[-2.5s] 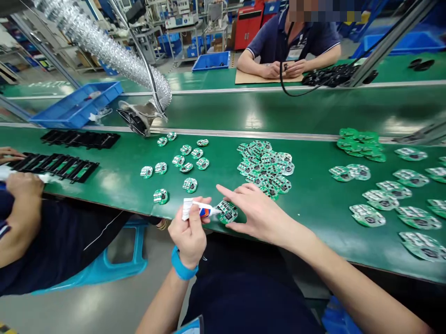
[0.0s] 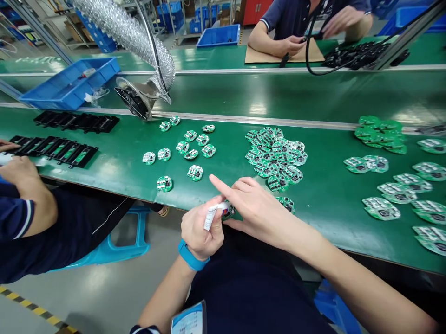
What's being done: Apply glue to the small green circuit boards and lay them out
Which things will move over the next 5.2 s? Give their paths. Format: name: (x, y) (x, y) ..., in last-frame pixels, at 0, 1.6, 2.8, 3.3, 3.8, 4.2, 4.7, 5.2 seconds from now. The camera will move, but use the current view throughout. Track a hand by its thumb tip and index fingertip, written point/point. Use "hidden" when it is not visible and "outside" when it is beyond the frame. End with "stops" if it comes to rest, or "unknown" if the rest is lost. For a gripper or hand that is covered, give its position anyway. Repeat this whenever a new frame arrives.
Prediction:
white glue tube: (217, 212) (160, 202) (243, 221) (237, 216) (244, 215) (255, 229) (255, 222) (152, 222)
small green circuit board: (227, 210) (137, 177) stops
small green circuit board: (286, 204) (282, 202) (276, 218) (275, 219) (276, 219) (275, 219) (275, 221) (212, 174)
left hand: (219, 213)/(216, 201) (156, 194)/(167, 199) (240, 218)/(245, 213) (235, 215)/(238, 208) (244, 212)/(244, 203) (256, 229)/(251, 212) (254, 226)/(247, 212) (138, 220)/(152, 210)
right hand: (227, 210)/(209, 176) (283, 213)/(284, 188) (260, 227)/(284, 186) (262, 227)/(285, 191) (262, 226)/(285, 191) (262, 225)/(285, 191) (260, 224)/(282, 189) (213, 183)/(206, 140)

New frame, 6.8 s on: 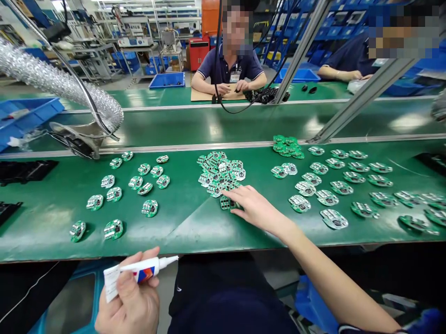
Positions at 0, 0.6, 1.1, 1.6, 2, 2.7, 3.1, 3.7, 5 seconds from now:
white glue tube: (138, 273) (152, 264) (183, 240) (176, 243) (180, 247) (178, 247) (187, 252) (126, 274) (76, 299)
small green circuit board: (229, 201) (225, 215) (205, 231) (202, 236) (201, 238) (200, 238) (202, 239) (186, 229) (79, 196)
left hand: (127, 265)/(137, 259) (143, 256)/(152, 249) (180, 238)/(182, 229) (176, 241)/(175, 231) (179, 245)/(180, 236) (179, 246)/(179, 233) (188, 254)/(185, 238) (109, 277)/(126, 258) (59, 292)/(83, 283)
right hand: (232, 211)/(218, 195) (227, 226)/(220, 197) (209, 240)/(206, 198) (206, 242)/(201, 203) (205, 245)/(199, 205) (204, 245)/(198, 207) (203, 246)/(198, 207) (192, 234)/(178, 199) (171, 186)/(165, 173)

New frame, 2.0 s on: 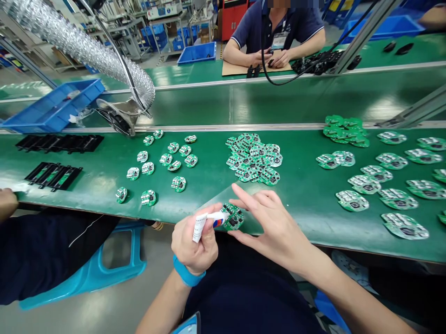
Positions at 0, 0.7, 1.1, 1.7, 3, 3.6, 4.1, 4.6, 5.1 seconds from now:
white glue tube: (210, 221) (209, 220) (217, 226) (163, 234) (124, 244) (157, 236) (193, 212) (195, 218) (187, 215)
small green circuit board: (232, 216) (231, 216) (232, 217) (215, 206) (120, 166) stops
small green circuit board: hidden hidden hidden hidden hidden (244, 173) (221, 203) (215, 210) (212, 212)
left hand: (209, 219)/(210, 211) (210, 220)/(209, 208) (219, 228)/(215, 214) (150, 233)/(162, 221) (113, 237)/(127, 234) (148, 229)/(157, 225) (187, 209)/(190, 201) (194, 214)/(191, 206) (187, 211)/(185, 203)
right hand: (233, 223)/(235, 183) (232, 224)/(233, 185) (231, 224)/(233, 185) (219, 211)/(210, 176) (198, 164)/(193, 151) (246, 181)/(239, 164) (225, 211)/(217, 180) (220, 217)/(209, 182) (220, 218)/(208, 185)

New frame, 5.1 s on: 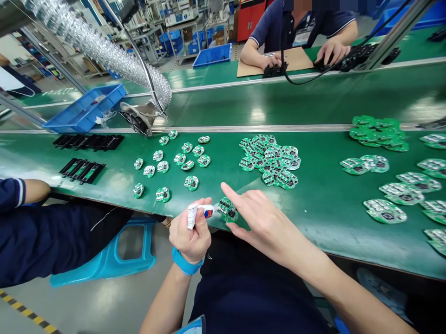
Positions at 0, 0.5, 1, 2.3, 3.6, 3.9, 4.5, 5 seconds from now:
white glue tube: (201, 212) (209, 213) (203, 216) (131, 242) (183, 227) (205, 214) (210, 218) (205, 216)
small green circuit board: (227, 210) (227, 212) (226, 211) (172, 180) stops
small green circuit board: (247, 163) (247, 163) (247, 163) (247, 163) (240, 175) (232, 205) (231, 213) (231, 214)
left hand: (200, 208)/(199, 201) (207, 210)/(204, 202) (203, 214)/(201, 203) (117, 242)/(130, 232) (174, 219)/(182, 212) (202, 211)/(201, 204) (210, 214)/(206, 206) (207, 211)/(203, 204)
right hand: (233, 218)/(223, 184) (233, 220)/(222, 186) (232, 220)/(222, 185) (181, 186)/(166, 160) (243, 182)/(234, 158) (235, 214)/(222, 181) (239, 214)/(217, 188) (242, 216)/(217, 189)

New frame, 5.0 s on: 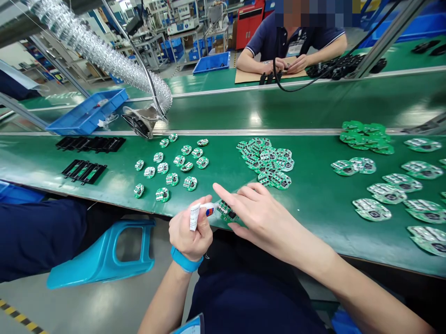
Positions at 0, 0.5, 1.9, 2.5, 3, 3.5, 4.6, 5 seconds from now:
white glue tube: (202, 212) (210, 208) (222, 221) (223, 215) (186, 224) (114, 247) (136, 235) (166, 226)
small green circuit board: (226, 211) (228, 210) (227, 208) (233, 212) (228, 204) (154, 178) (127, 180) (127, 180)
left hand: (204, 208)/(200, 201) (210, 206)/(207, 199) (223, 220)/(220, 210) (225, 215)/(221, 205) (178, 221)/(182, 213) (97, 246)/(115, 237) (131, 226)/(141, 226) (157, 218)/(166, 216)
right hand: (237, 212)/(214, 187) (237, 212)/(214, 185) (228, 217)/(216, 183) (230, 216)/(217, 182) (231, 211)/(219, 176) (156, 185)/(142, 160) (200, 164)/(200, 157) (252, 169)/(251, 151)

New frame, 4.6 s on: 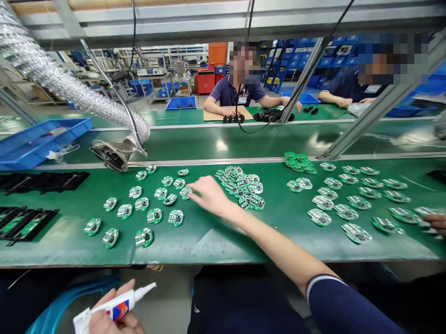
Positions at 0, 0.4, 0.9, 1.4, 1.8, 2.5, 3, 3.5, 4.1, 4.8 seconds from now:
white glue tube: (115, 308) (161, 281) (181, 270) (200, 235) (206, 237) (196, 236) (204, 234) (213, 239) (215, 239) (159, 267)
small green circuit board: hidden hidden (233, 191) (221, 224) (222, 226) (223, 229) (225, 231) (226, 233) (226, 234) (215, 227)
left hand: (109, 295)/(120, 291) (152, 272)/(158, 267) (173, 261)/(177, 254) (197, 233)/(196, 225) (204, 235)/(202, 227) (197, 234)/(194, 227) (204, 231)/(200, 224) (212, 237)/(207, 229) (214, 237)/(210, 228) (147, 266)/(154, 253)
right hand: (187, 197)/(186, 189) (232, 195)/(230, 179) (230, 199)/(227, 178) (223, 232)/(217, 200) (224, 234)/(216, 202) (226, 236)/(218, 203) (229, 238)/(220, 205) (227, 240)/(219, 204) (228, 241)/(222, 202) (218, 236)/(212, 199)

